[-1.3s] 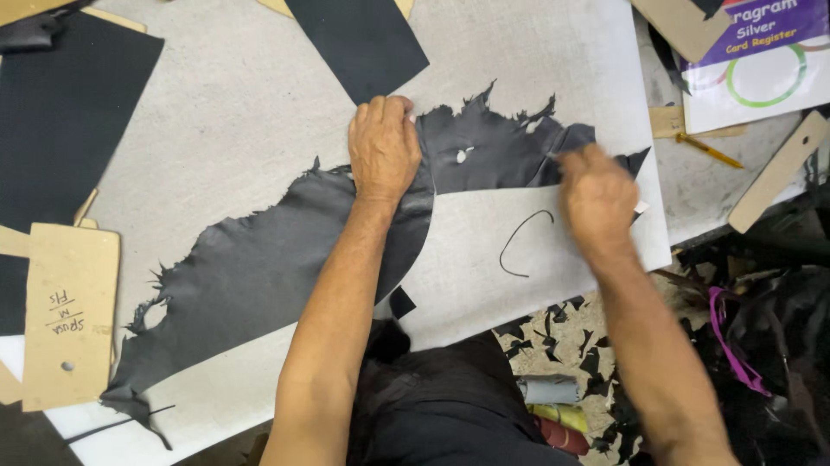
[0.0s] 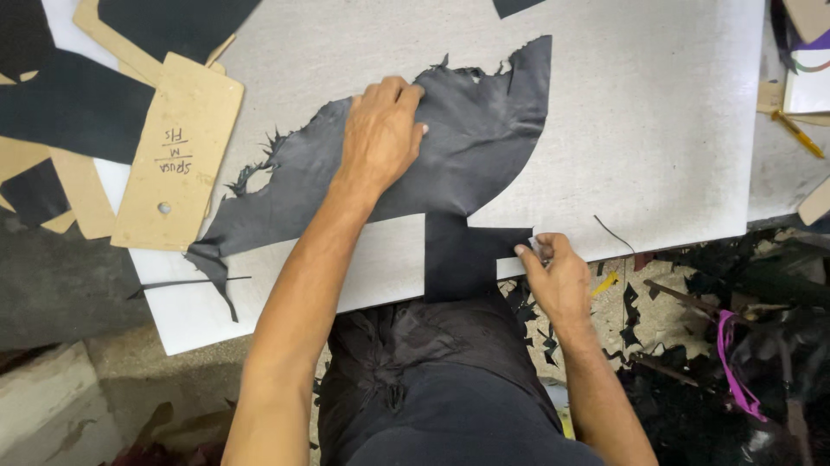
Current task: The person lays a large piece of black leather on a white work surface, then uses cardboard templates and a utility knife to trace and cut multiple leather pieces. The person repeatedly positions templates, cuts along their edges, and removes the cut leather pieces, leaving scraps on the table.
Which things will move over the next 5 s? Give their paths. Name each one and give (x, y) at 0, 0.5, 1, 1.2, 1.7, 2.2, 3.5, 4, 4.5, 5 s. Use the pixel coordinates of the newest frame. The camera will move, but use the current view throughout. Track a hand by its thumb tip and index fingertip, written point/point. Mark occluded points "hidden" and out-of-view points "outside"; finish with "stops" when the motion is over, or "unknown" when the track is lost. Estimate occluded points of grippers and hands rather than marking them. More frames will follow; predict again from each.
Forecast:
large ragged black leather piece: (389, 168) (400, 168) (468, 136) (458, 122) (460, 129) (458, 120) (474, 132) stops
silver utility knife: (538, 249) (526, 248) (628, 131) (590, 68) (652, 96) (710, 52) stops
long notched cardboard template: (114, 39) (114, 39) (114, 39) (114, 39) (114, 39) (114, 39) outside (122, 39) outside (429, 57)
left hand: (421, 128)/(417, 94) (470, 98)/(465, 83) (493, 80)/(497, 29) (433, 152)/(383, 114) (610, 119)/(594, 59) (474, 156)/(440, 102) (147, 50)/(70, 8) outside outside (290, 111)/(271, 102)
right hand: (524, 249)/(542, 243) (513, 246)/(524, 247) (601, 135)/(615, 124) (565, 84)/(582, 61) (623, 91)/(631, 80) (533, 150)/(534, 121) (575, 242)/(577, 233) (604, 149)/(607, 149) (594, 151)/(598, 151) (601, 150)/(605, 142)

